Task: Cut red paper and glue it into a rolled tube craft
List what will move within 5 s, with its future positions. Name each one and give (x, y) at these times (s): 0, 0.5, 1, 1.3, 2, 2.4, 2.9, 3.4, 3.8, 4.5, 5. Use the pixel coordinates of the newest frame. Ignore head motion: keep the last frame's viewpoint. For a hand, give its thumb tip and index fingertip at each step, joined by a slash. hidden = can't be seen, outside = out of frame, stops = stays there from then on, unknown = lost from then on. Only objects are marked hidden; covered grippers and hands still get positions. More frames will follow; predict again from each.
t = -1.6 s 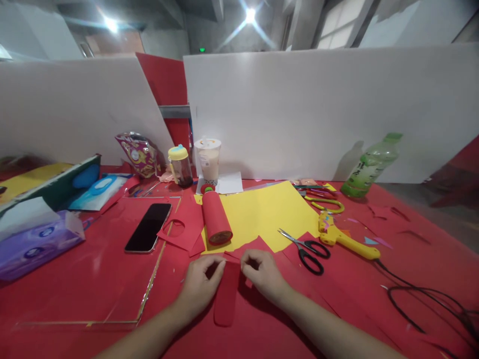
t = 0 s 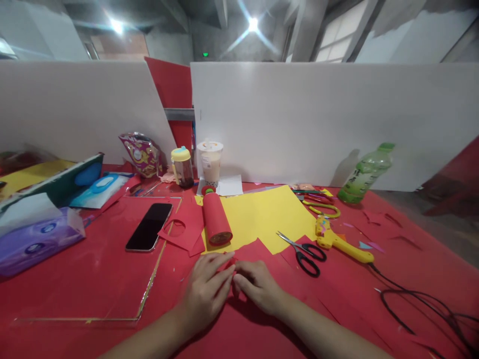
red paper strip: (231, 269) (228, 265) (229, 266) (229, 264) (236, 256) (238, 240) (240, 269) (246, 281) (245, 287) (232, 285) (233, 275)
red paper strip: (232, 269) (231, 264) (231, 266) (230, 264) (239, 256) (241, 241) (242, 271) (248, 282) (247, 288) (234, 287) (239, 278)
left hand: (226, 277)/(236, 270) (229, 279)/(235, 276) (218, 271)/(232, 272) (217, 274)/(231, 278) (215, 268)/(226, 269) (213, 260)/(216, 256) (221, 270)/(228, 260) (225, 273)/(229, 254) (228, 278)/(238, 264) (218, 259)/(220, 258) (224, 262)/(227, 266)
right hand: (231, 275)/(231, 286) (234, 269)/(237, 282) (239, 275)/(236, 273) (244, 282)/(241, 281) (257, 259)/(250, 254) (262, 253)/(257, 238) (253, 251)/(254, 245) (246, 256)/(241, 255) (244, 260)/(235, 262) (239, 259)/(240, 260) (249, 247)/(255, 251)

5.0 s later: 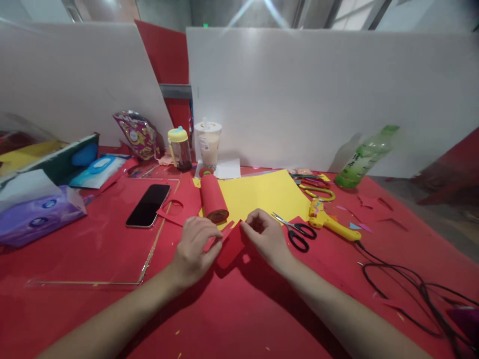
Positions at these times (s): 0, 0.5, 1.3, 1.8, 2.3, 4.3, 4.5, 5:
red paper strip: (227, 246) (237, 225) (228, 233) (230, 236) (231, 233) (224, 235) stops
red paper strip: (231, 246) (246, 232) (243, 248) (242, 256) stops
yellow hot glue gun: (328, 221) (328, 221) (328, 221) (328, 221) (327, 218) hidden (319, 243) (313, 247)
left hand: (218, 235)/(221, 238) (244, 243)/(250, 245) (234, 230)/(232, 224) (233, 231)/(227, 222) (232, 232)/(227, 224) (229, 247)/(217, 194) (230, 249)/(216, 190) (229, 249)/(223, 194)
right hand: (243, 223)/(249, 227) (248, 229)/(244, 228) (257, 228)/(247, 227) (255, 238)/(255, 231) (325, 227)/(323, 219) unknown

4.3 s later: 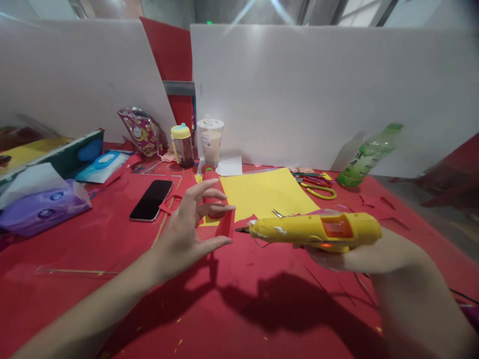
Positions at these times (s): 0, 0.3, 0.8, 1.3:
yellow hot glue gun: hidden (314, 235) (303, 237) (303, 239)

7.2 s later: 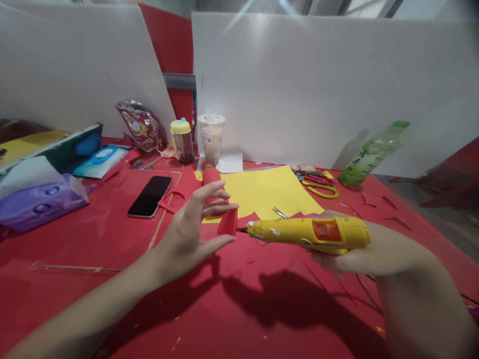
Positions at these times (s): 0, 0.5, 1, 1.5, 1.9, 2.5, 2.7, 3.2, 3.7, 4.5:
red paper strip: (241, 247) (241, 247) (241, 247) (241, 247) (244, 239) (259, 252) (251, 259) (253, 244) (256, 254) (269, 213)
yellow hot glue gun: hidden hidden (311, 212) (320, 221) stops

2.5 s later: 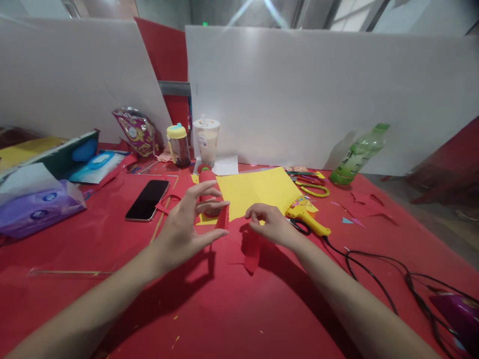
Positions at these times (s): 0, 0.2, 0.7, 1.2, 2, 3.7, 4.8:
red paper strip: (223, 219) (224, 220) (223, 219) (223, 218) (222, 214) (230, 221) (239, 230)
red paper strip: (251, 247) (244, 255) (246, 240) (250, 251) (257, 210) (253, 217) (247, 228)
left hand: (225, 231)/(219, 186) (226, 231)/(219, 186) (225, 231)/(221, 187) (225, 230)/(220, 187) (224, 228)/(216, 184) (233, 236)/(218, 199) (241, 246)/(223, 208)
right hand: (253, 224)/(258, 226) (244, 228)/(253, 231) (243, 258)/(243, 241) (261, 265)/(250, 251) (268, 219)/(252, 219) (262, 229)/(244, 217) (256, 244)/(236, 223)

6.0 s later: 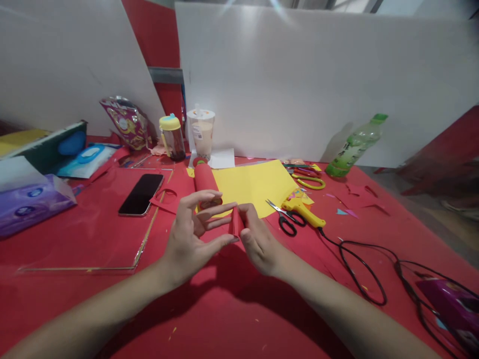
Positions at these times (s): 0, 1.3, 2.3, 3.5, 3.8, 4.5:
red paper strip: (234, 223) (235, 223) (230, 221) (230, 225) (232, 229) (234, 234)
red paper strip: (237, 222) (238, 222) (234, 222) (233, 226) (235, 230) (237, 234)
left hand: (237, 238)/(216, 204) (237, 242)/(218, 207) (233, 235)/(212, 199) (232, 237)/(208, 197) stops
right hand: (242, 230)/(231, 218) (237, 226)/(232, 219) (249, 242)/(233, 213) (247, 243)/(228, 211) (245, 236)/(229, 209) (244, 251)/(226, 223)

